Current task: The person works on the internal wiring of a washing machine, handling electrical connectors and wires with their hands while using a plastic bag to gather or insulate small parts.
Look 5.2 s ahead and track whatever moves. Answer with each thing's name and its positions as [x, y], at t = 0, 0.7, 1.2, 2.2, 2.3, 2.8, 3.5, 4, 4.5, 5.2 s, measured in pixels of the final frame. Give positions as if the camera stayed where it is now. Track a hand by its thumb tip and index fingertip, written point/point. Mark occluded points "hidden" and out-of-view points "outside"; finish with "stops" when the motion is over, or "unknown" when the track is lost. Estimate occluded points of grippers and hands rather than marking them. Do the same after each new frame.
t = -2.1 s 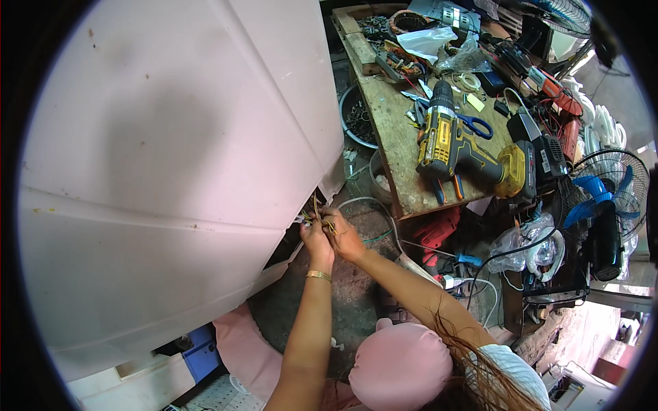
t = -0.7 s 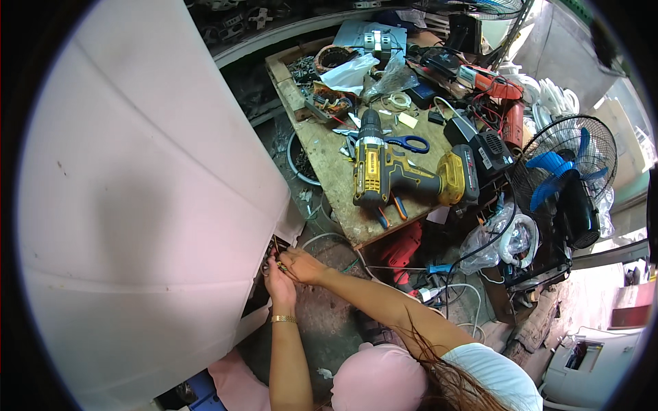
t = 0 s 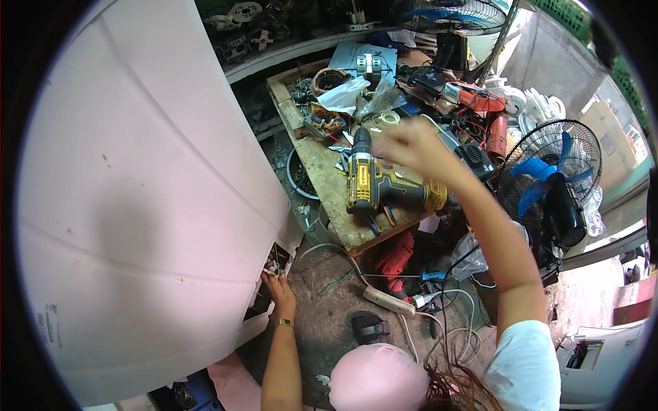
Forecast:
clear plastic bag: [383, 98] [397, 82] [327, 259] [310, 270] [290, 283] [304, 270] [314, 279] [301, 254] [289, 252] [290, 258]
bundle of washing machine wires: [273, 267] [277, 259] [275, 260] [275, 263] [276, 263] [273, 264] [284, 261] [287, 265] [286, 269] [287, 274]
left hand: [281, 275]/[277, 269] [285, 269]/[279, 263] [283, 266]/[282, 268] [285, 261]/[286, 264] [287, 264]/[289, 266] [282, 268]/[282, 270] [296, 270]/[292, 260] [281, 267]/[288, 256] [272, 269]/[285, 267] [272, 268]/[279, 261]
right hand: [379, 158]/[378, 160] [414, 84]/[404, 76] [334, 241]/[328, 229] [311, 249]/[309, 247] [299, 259]/[295, 257] [305, 251]/[303, 252] [292, 258]/[290, 251] [292, 254]/[290, 257] [288, 277]/[287, 268] [287, 278]/[285, 268]

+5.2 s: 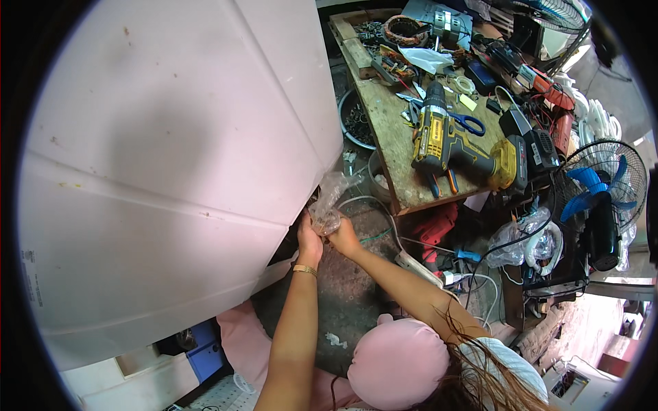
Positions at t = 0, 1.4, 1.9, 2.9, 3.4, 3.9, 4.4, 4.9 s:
clear plastic bag: [327, 204] [320, 204] [311, 212] [319, 208] [324, 205] [332, 201] [326, 208] [329, 214]
bundle of washing machine wires: [321, 222] [319, 220] [312, 221] [315, 221] [316, 219] [328, 220] [323, 216] [337, 228]
left hand: [306, 212]/[314, 206] [323, 231]/[314, 228] [325, 226]/[315, 215] [315, 216]/[310, 209] [320, 219]/[308, 211] [317, 225]/[310, 218] [326, 220]/[313, 205] [326, 216]/[326, 212]
right hand: [320, 226]/[320, 215] [324, 221]/[324, 210] [321, 216]/[319, 215] [336, 225]/[336, 219] [322, 219]/[328, 215] [325, 216]/[323, 210] [330, 218]/[332, 209] [338, 230]/[340, 218]

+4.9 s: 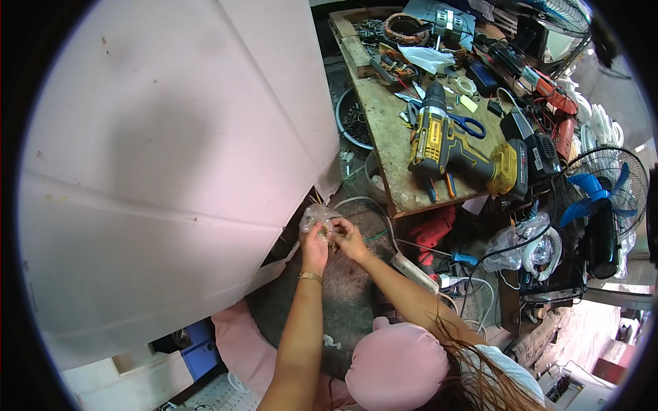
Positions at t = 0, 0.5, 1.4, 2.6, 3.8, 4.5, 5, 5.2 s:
clear plastic bag: [317, 219] [321, 215] [315, 229] [311, 233] [315, 215] [300, 207] [306, 200] [299, 205]
left hand: [313, 221]/[314, 216] [321, 231]/[322, 213] [318, 236]/[315, 219] [314, 230]/[302, 221] [304, 215]/[313, 216] [315, 216]/[304, 206] [317, 213]/[312, 205] [302, 214]/[307, 217]
right hand: [326, 234]/[328, 223] [322, 210]/[326, 209] [323, 230]/[327, 226] [307, 216]/[313, 235] [309, 235]/[306, 202] [296, 212]/[306, 198] [303, 203]/[314, 195] [295, 218]/[305, 203]

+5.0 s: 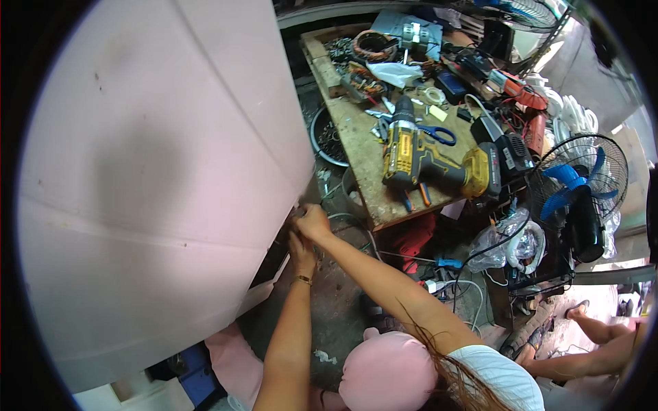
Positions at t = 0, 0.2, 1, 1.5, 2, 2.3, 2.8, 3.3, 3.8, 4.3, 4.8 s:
clear plastic bag: [296, 216] [289, 221] [290, 225] [305, 218] [295, 223] [289, 224] [291, 224] [293, 224] [288, 231] [290, 227] [291, 226]
clear packet of cable ties: hidden hidden hidden hidden hidden [440, 57] [419, 96] [407, 110] [407, 106] [420, 98] [421, 97]
left hand: [307, 228]/[302, 221] [293, 230]/[297, 233] [294, 231]/[291, 227] [300, 229]/[299, 226] [300, 230]/[296, 228] [295, 232]/[291, 232] [298, 232]/[293, 229] [301, 230]/[296, 227] [292, 237]/[290, 232] [296, 233]/[299, 231] [298, 233]/[298, 229]
right hand: [292, 219]/[303, 211] [286, 234]/[295, 219] [537, 354]/[579, 357] [543, 242]/[563, 215] [453, 75]/[454, 78] [451, 67]/[452, 63] [428, 94]/[420, 90] [421, 98]/[414, 94] [418, 103]/[412, 97] [431, 107]/[431, 98] [433, 106]/[424, 100]

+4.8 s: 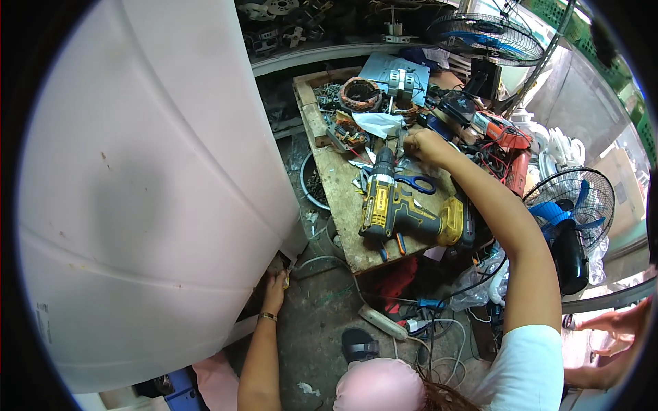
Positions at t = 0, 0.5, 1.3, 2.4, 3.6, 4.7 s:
clear packet of cable ties: [402, 146] [401, 146] [412, 155] stops
thin cable tie: hidden hidden hidden [302, 302] hidden [291, 268]
left hand: [283, 273]/[283, 269] [277, 273]/[275, 267] [277, 272]/[272, 268] [267, 277]/[275, 274] [271, 274]/[281, 269] [283, 270]/[276, 261]
right hand: [413, 155]/[404, 149] [411, 156]/[405, 150] [414, 142]/[410, 138] [315, 300]/[316, 296] [277, 280]/[272, 275] [293, 269]/[290, 266]

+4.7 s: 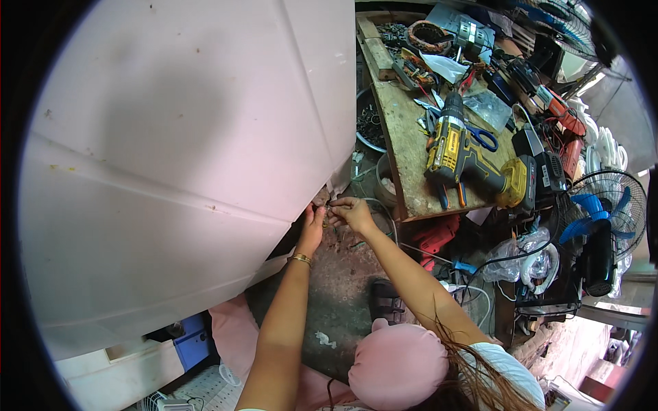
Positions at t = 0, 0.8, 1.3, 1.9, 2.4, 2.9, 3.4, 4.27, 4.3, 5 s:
clear plastic bag: [322, 198] [321, 197] [322, 197] [323, 197] [327, 196] [314, 205] [322, 204] [317, 206] stops
left hand: [323, 208]/[315, 198] [323, 208]/[314, 198] [324, 209]/[314, 200] [321, 211]/[314, 196] [326, 210]/[321, 202] [299, 211]/[310, 203] [327, 217]/[322, 212] [321, 217]/[322, 211] [319, 218]/[320, 211] [308, 218]/[320, 212]
right hand: [333, 208]/[330, 205] [332, 208]/[329, 206] [330, 208]/[329, 207] [332, 204]/[334, 202] [338, 203]/[342, 199] [317, 218]/[319, 217] [386, 194]/[386, 188] [481, 124]/[481, 119] [479, 125]/[480, 120] [358, 239]/[359, 242]

